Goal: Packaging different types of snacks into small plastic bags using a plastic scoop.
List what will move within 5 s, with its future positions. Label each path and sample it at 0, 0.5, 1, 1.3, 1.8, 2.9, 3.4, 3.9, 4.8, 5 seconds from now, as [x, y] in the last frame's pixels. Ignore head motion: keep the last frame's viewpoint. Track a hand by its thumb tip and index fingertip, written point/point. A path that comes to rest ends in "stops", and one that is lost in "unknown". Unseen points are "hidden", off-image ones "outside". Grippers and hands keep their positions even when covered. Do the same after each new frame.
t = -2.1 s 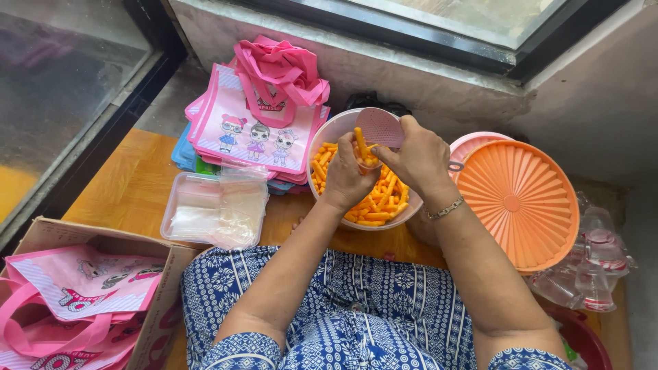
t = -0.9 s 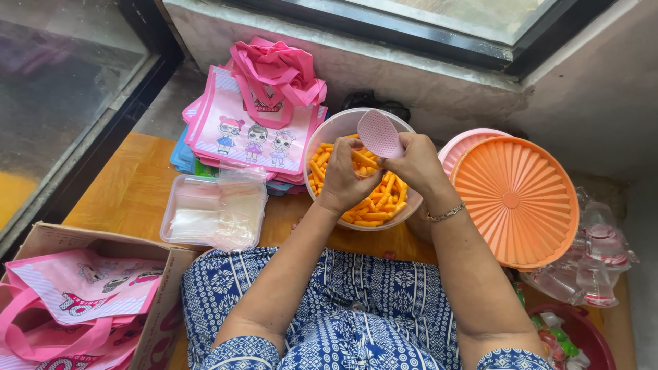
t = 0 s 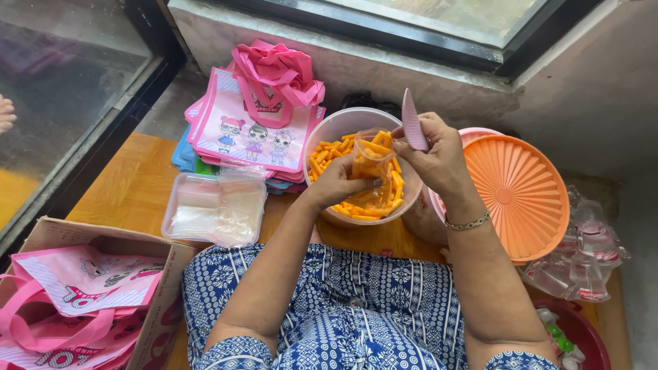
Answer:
pink plastic scoop: [414, 134] [414, 149] [392, 195] [406, 179] [416, 164] [398, 182] [391, 182] [451, 190] [388, 216] [318, 223]
small clear bag of orange snack sticks: [371, 164] [370, 157] [375, 191] [383, 180] [377, 175] [368, 201] [366, 210] [351, 194] [271, 206] [228, 213]
round orange ribbed lid: [504, 196] [504, 196] [504, 196] [504, 196] [504, 196] [504, 196] [504, 196] [504, 196] [431, 151] [362, 160]
left hand: [381, 188]/[384, 166] [380, 188]/[377, 157] [349, 171]/[330, 141] [374, 215]/[364, 145] [378, 196]/[378, 156] [391, 193]/[392, 161] [390, 203]/[395, 182] [364, 176]/[362, 156] [274, 192]/[262, 168] [216, 200]/[202, 174]
right hand: [390, 146]/[393, 135] [402, 156]/[402, 145] [402, 201]/[390, 194] [398, 184]/[402, 183] [403, 168]/[405, 163] [387, 186]/[385, 166] [373, 191]/[376, 171] [430, 195]/[450, 184] [413, 218]/[405, 208] [344, 223]/[335, 215]

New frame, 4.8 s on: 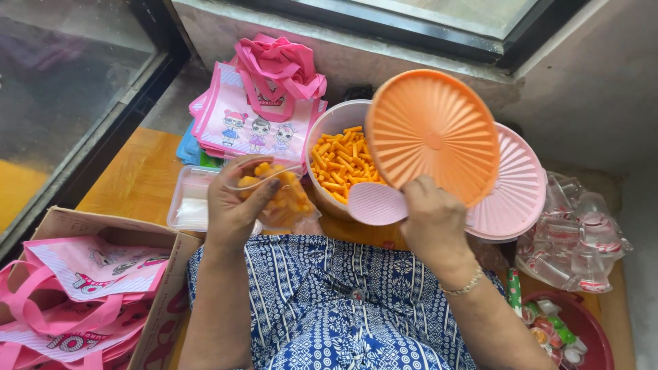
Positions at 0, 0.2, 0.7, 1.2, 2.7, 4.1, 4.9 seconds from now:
pink plastic scoop: [391, 206] [321, 213] [323, 190] [353, 212] [486, 181] [500, 205] [500, 205]
small clear bag of orange snack sticks: [276, 193] [234, 199] [246, 207] [270, 208] [353, 209] [390, 208] [402, 264]
round orange ribbed lid: [433, 140] [364, 150] [363, 147] [364, 147] [370, 154] stops
left hand: [278, 179]/[267, 156] [222, 186]/[209, 161] [244, 198]/[234, 177] [267, 201]/[258, 176] [367, 201]/[364, 177] [386, 230]/[389, 208] [417, 283]/[421, 236]
right hand: [415, 208]/[408, 198] [347, 214]/[338, 205] [328, 198]/[336, 189] [375, 210]/[364, 207] [473, 194]/[493, 182] [410, 197]/[417, 175] [426, 244]/[428, 230]

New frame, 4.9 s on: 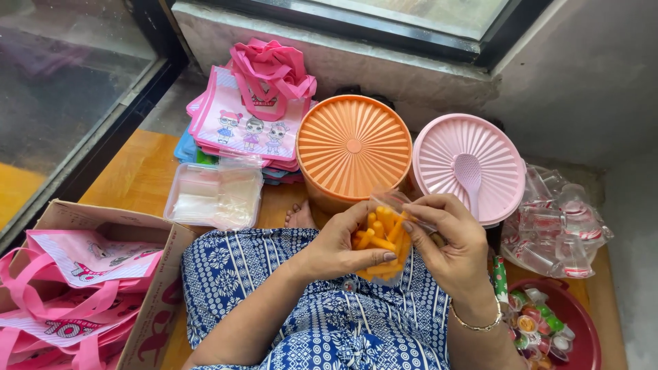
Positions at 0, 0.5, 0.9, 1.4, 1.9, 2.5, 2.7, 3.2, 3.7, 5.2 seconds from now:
small clear bag of orange snack sticks: [381, 239] [378, 252] [375, 253] [374, 245] [375, 239] [373, 247] [375, 245] [374, 256] [375, 240] [375, 249]
left hand: [395, 256]/[399, 214] [381, 230]/[394, 234] [386, 236]/[394, 236] [377, 220]/[393, 223] [375, 209]/[393, 206] [380, 232]/[397, 220] [377, 227]/[396, 221] [381, 232]/[398, 226] [378, 216]/[391, 212] [384, 225]/[392, 219]
right hand: [403, 221]/[404, 207] [398, 232]/[393, 223] [389, 240]/[382, 223] [392, 237]/[389, 202] [398, 233]/[395, 209] [391, 239]/[393, 227] [391, 238]/[388, 221] [384, 244]/[384, 242] [397, 239]/[396, 217] [396, 223]/[393, 226]

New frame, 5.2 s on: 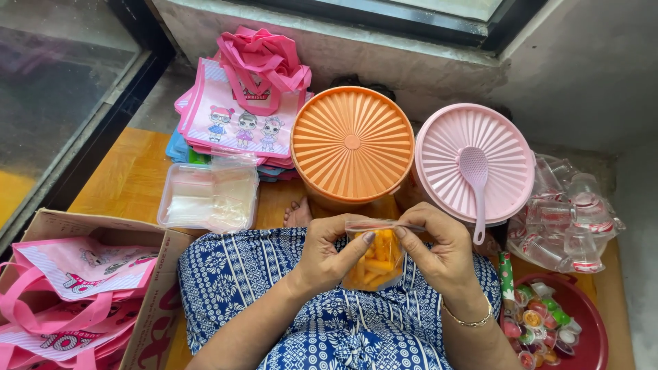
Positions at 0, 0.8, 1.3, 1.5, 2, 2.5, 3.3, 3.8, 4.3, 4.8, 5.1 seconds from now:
small clear bag of orange snack sticks: [373, 255] [380, 266] [376, 264] [377, 266] [372, 268] [370, 258] [365, 258] [366, 257] [369, 260] [371, 268] [380, 259]
left hand: [382, 231]/[390, 224] [385, 250]/[391, 250] [383, 254]/[389, 248] [383, 256]/[390, 246] [375, 248]/[388, 244] [374, 247]/[381, 242] [371, 248]/[368, 252] [366, 240]/[363, 248] [371, 245]/[377, 239] [376, 248]/[374, 249] [384, 256]/[383, 247]
right hand: [396, 226]/[392, 229] [396, 250]/[399, 252] [391, 255]/[391, 256] [393, 253]/[391, 253] [389, 251]/[386, 244] [388, 248]/[394, 256] [379, 252]/[379, 252] [387, 255]/[390, 260] [395, 256]/[392, 257] [401, 253]/[397, 247] [401, 249]/[397, 252]

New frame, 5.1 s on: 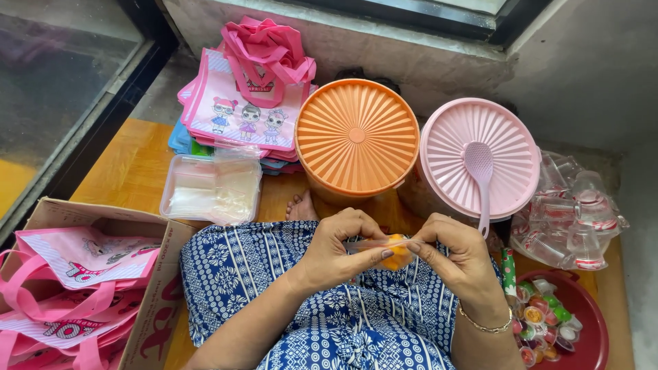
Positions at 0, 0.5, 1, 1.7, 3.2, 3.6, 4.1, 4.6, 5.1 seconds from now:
small clear bag of orange snack sticks: [387, 253] [384, 264] [385, 256] [375, 248] [368, 233] [369, 239] [359, 224] [348, 210] [352, 217]
left hand: [391, 250]/[389, 241] [387, 246]/[379, 248] [384, 247]/[379, 249] [385, 233]/[386, 237] [356, 199]/[358, 204] [384, 238]/[387, 196] [339, 189]/[341, 170] [344, 200]/[336, 172] [336, 178]/[339, 184]
right hand: [408, 244]/[403, 246] [395, 247]/[393, 247] [396, 252]/[390, 244] [392, 234]/[390, 240] [418, 226]/[412, 218] [398, 226]/[390, 232] [377, 233]/[371, 212] [376, 224]/[370, 214] [385, 220]/[378, 216]

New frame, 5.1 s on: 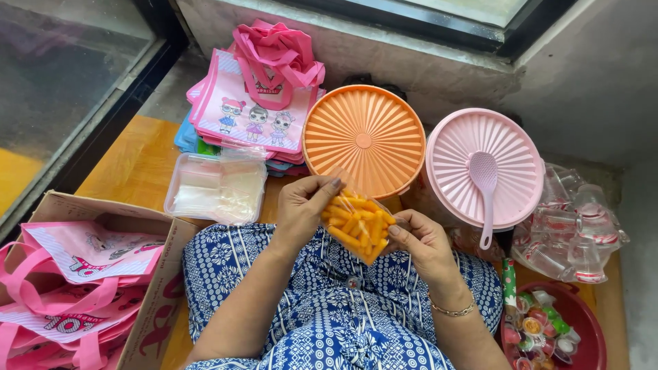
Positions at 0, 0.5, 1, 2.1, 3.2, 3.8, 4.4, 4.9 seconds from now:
small clear bag of orange snack sticks: [357, 220] [364, 217] [369, 214] [337, 123] stops
small empty clear zip bag: hidden hidden hidden hidden hidden [257, 169] [296, 210] [369, 267]
left hand: [342, 181]/[345, 187] [357, 204]/[354, 191] [358, 205]/[354, 192] [316, 103]/[306, 92] [255, 164]/[251, 155] [249, 168]/[237, 155] [283, 201]/[268, 171] [367, 284]/[372, 226]
right hand: [390, 225]/[382, 220] [403, 215]/[394, 208] [401, 218]/[392, 205] [356, 135]/[377, 115] [379, 247]/[406, 218] [380, 255]/[396, 232] [369, 264]/[368, 248] [386, 272]/[384, 279]

